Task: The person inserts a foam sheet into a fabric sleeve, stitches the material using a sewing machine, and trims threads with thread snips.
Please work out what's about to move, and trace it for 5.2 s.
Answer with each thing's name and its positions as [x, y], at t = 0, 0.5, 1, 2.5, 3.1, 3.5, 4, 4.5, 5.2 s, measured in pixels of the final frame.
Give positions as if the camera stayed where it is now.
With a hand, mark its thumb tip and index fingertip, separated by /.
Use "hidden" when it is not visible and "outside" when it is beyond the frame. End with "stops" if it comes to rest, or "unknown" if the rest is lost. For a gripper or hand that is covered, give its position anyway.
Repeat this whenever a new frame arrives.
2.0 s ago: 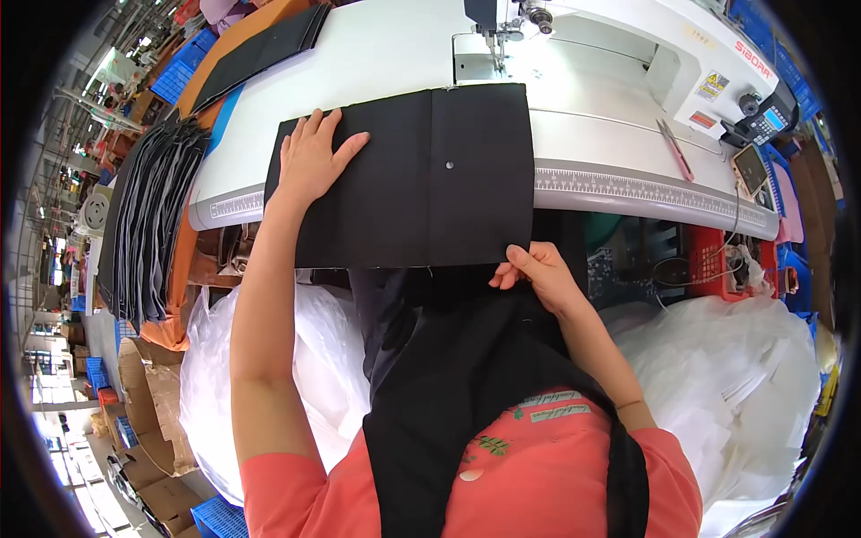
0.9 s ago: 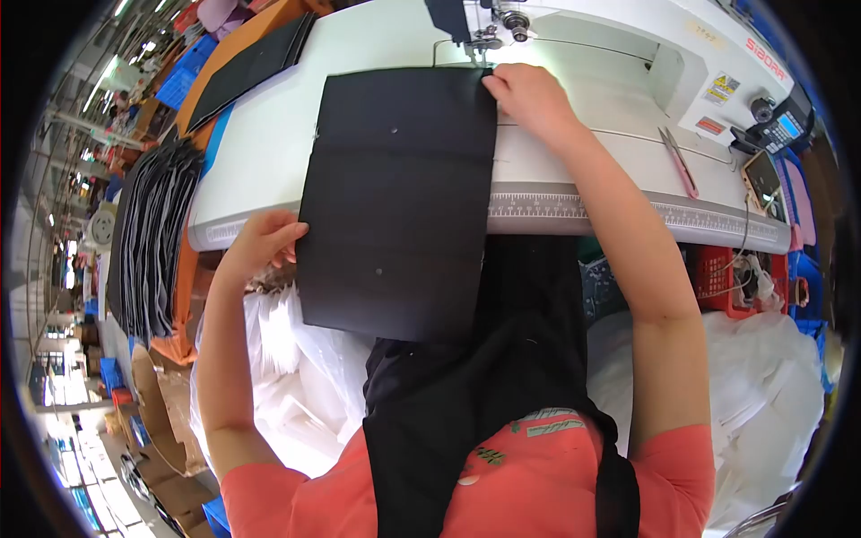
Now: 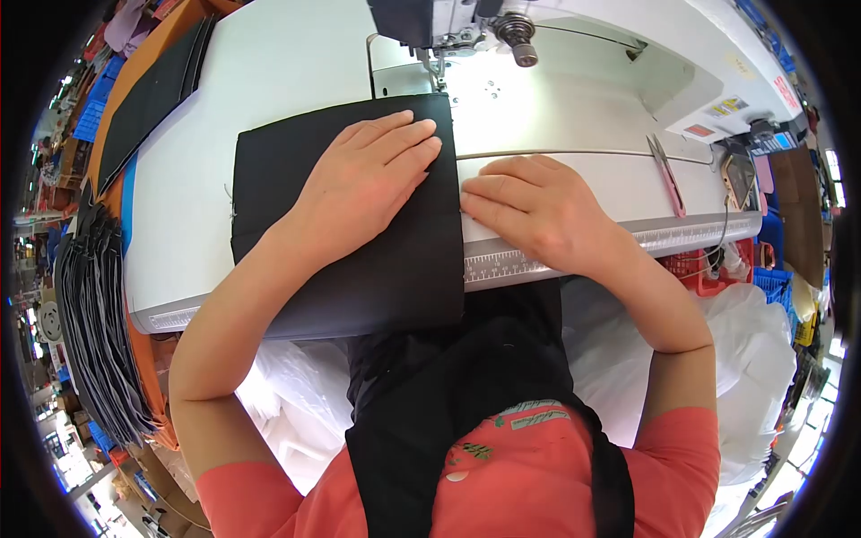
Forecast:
black fabric sleeve with grey lining: [370, 247] [335, 239] [341, 236] [317, 302] [367, 314] [405, 311] [424, 312] [415, 322] [414, 305]
left hand: [414, 169]/[434, 141] [264, 153]/[279, 120] [300, 180]/[306, 145] [246, 386]/[241, 361] [248, 357]/[247, 337] [241, 336]/[244, 323] [252, 349]/[255, 337] [250, 361]/[253, 349] [387, 400]/[396, 393]
right hand: [494, 209]/[477, 194] [482, 201]/[466, 183] [471, 227]/[461, 213] [491, 309]/[504, 306] [519, 321]/[505, 295] [579, 324]/[567, 297] [597, 318]/[585, 300] [590, 302]/[573, 296] [565, 296]/[560, 326]

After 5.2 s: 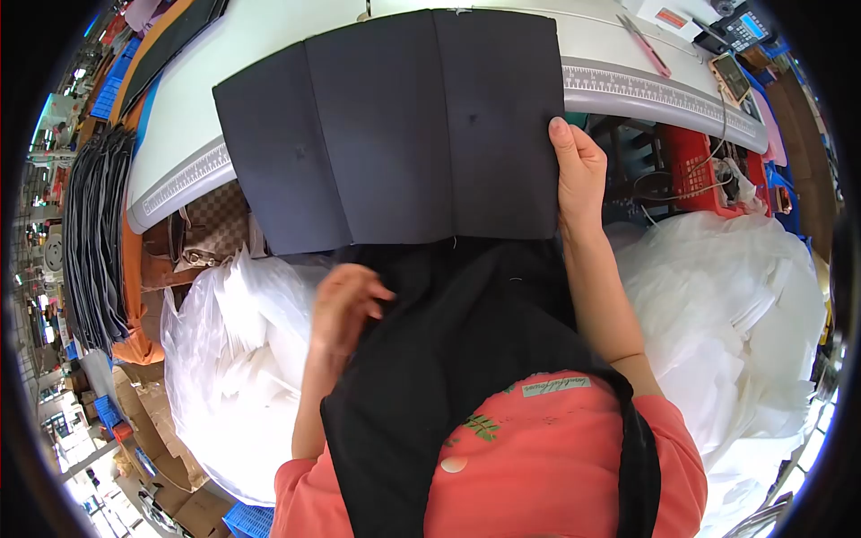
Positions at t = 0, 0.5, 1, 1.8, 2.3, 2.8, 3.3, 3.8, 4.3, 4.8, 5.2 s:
black fabric sleeve with grey lining: [390, 132] [381, 148] [376, 141] [368, 148] [370, 158] [332, 167] [211, 121] [334, 116] [331, 118] [299, 118] [302, 135]
pink thread snips: [646, 47] [646, 47] [646, 47] [646, 47] [646, 47] [646, 47] [637, 35] [500, 26] outside [289, 139] hidden
left hand: [362, 276]/[373, 271] [419, 240]/[440, 245] [423, 250]/[430, 248] [419, 251]/[424, 247] [435, 290]/[437, 283] [397, 255]/[407, 199] [57, 217]/[79, 172] [211, 155]/[237, 131] [276, 164]/[281, 146] [261, 160]/[268, 137] [254, 165]/[260, 135]
right hand: [553, 122]/[556, 162] [546, 129]/[539, 160] [538, 133]/[541, 169] [523, 152]/[538, 181] [530, 146]/[537, 174] [519, 144]/[522, 184] [633, 29]/[638, 17] [500, 34]/[482, 2] [368, 31]/outside [294, 154]/[267, 127] unknown

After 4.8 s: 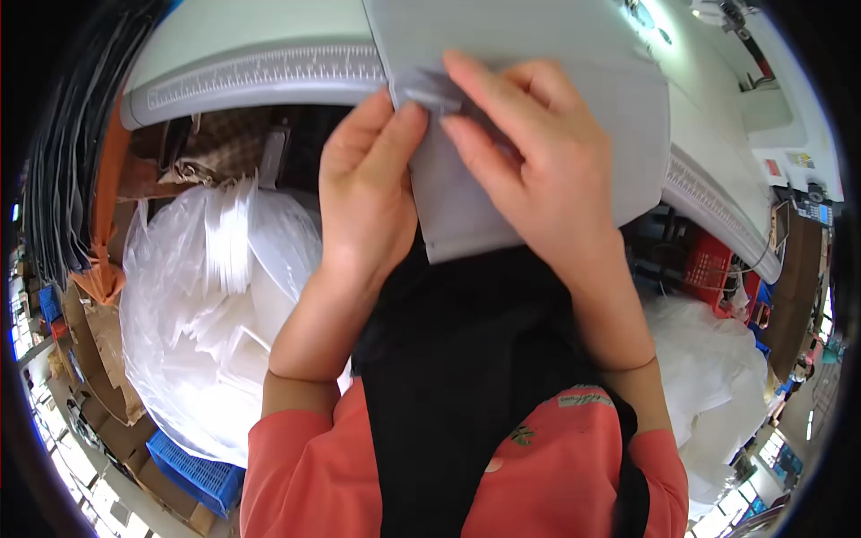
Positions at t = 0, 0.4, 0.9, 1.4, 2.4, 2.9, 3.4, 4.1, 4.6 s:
black fabric sleeve with grey lining: [504, 94] [506, 123] [510, 121] [514, 122] [510, 125] [526, 128] [524, 122] [532, 125] [533, 124]
pink thread snips: [464, 105] hidden hidden hidden [535, 104] [527, 108] [524, 104] [554, 106] [551, 101]
left hand: [414, 112]/[433, 83] [405, 116]/[431, 77] [409, 117]/[430, 74] [412, 119]/[435, 80] [400, 114]/[426, 85] [443, 114]/[464, 89] [438, 105]/[458, 82] stops

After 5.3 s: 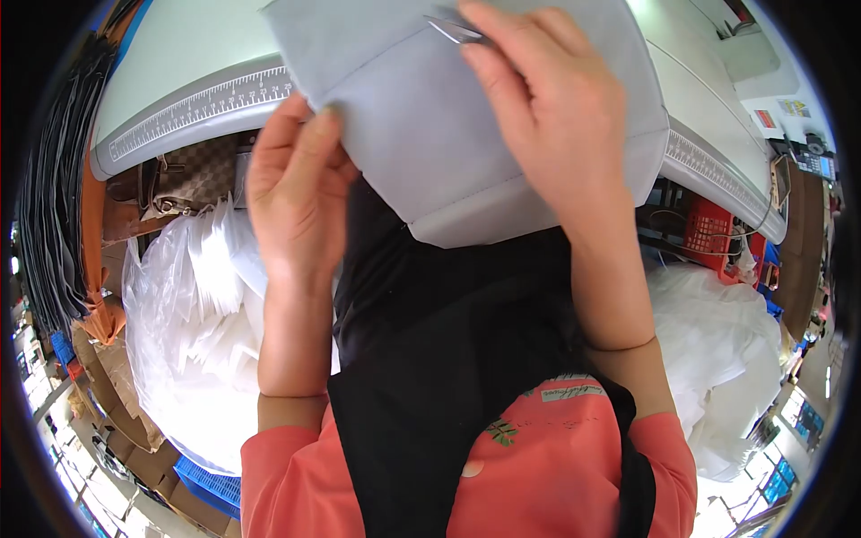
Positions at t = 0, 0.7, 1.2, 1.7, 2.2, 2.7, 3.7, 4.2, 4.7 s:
black fabric sleeve with grey lining: [464, 94] [487, 74] [493, 69] [499, 64] [498, 65] [507, 61] [508, 60] [509, 60] [520, 63]
pink thread snips: [482, 38] [514, 34] [498, 33] [539, 28] [529, 27] [525, 11] [551, 25] [562, 25] [572, 25]
left hand: [313, 120]/[318, 88] [437, 93]/[434, 57] unknown
right hand: [451, 71]/[443, 25] [509, 49]/[499, 8] [483, 44]/[475, 9] [531, 29]/[527, 1] [524, 40]/[522, 8] [550, 23]/outside [545, 34]/[541, 16] unknown

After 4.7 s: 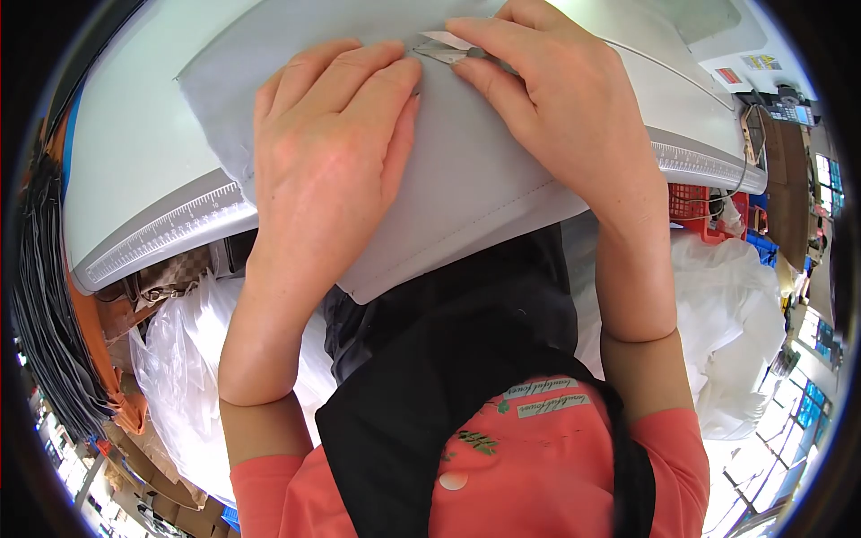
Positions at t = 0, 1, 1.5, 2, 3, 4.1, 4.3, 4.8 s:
black fabric sleeve with grey lining: [424, 128] [440, 122] [443, 122] [452, 117] [469, 114] [478, 110] stops
pink thread snips: [478, 54] [508, 46] [478, 41] [536, 41] [571, 36] [575, 33] [568, 37] [567, 38]
left hand: [397, 100]/[411, 70] [401, 81]/[428, 55] [410, 78]/[435, 51] [414, 84]/[440, 60] [443, 65]/[479, 38] [451, 47]/[504, 24] [453, 44]/[509, 21] [463, 48]/[519, 21]
right hand: [472, 60]/[467, 39] [499, 54]/[494, 30] [493, 59]/[496, 44] [509, 47]/[513, 38] [550, 36]/[548, 14] [562, 40]/[563, 20] stops

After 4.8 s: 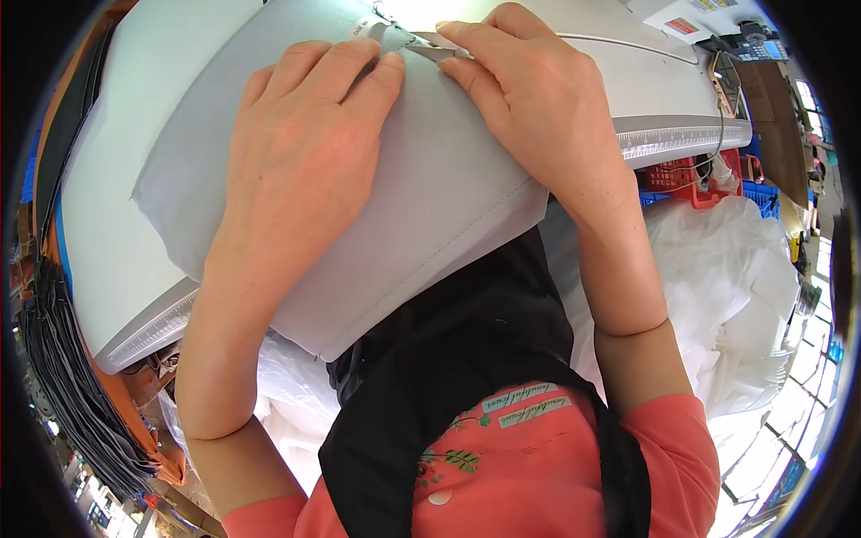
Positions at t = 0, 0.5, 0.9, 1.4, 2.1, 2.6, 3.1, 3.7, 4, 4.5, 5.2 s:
black fabric sleeve with grey lining: [379, 172] [384, 172] [389, 179] [389, 176] [397, 182] [396, 180] [398, 179] [395, 174] [396, 177] [392, 178] [385, 179]
pink thread snips: [460, 52] [439, 45] [455, 45] [475, 47] [447, 32] [453, 33] [437, 21] [463, 34] [464, 25] [458, 25] [487, 14]
left hand: [344, 115]/[393, 61] [345, 111]/[396, 58] [350, 106]/[401, 54] [369, 109]/[406, 59] [372, 112]/[407, 58] [375, 110]/[404, 60] [365, 107]/[402, 54] [374, 110]/[404, 58] [376, 113]/[407, 61] unknown
right hand: [452, 65]/[454, 41] [445, 58]/[452, 45] [479, 63]/[484, 46] [466, 54]/[473, 43] [453, 42]/[463, 43] [446, 40]/[460, 41] [444, 37]/[452, 31] [453, 44]/[455, 25] [462, 39]/[464, 21] [457, 43]/[463, 28] [478, 48]/[478, 18]

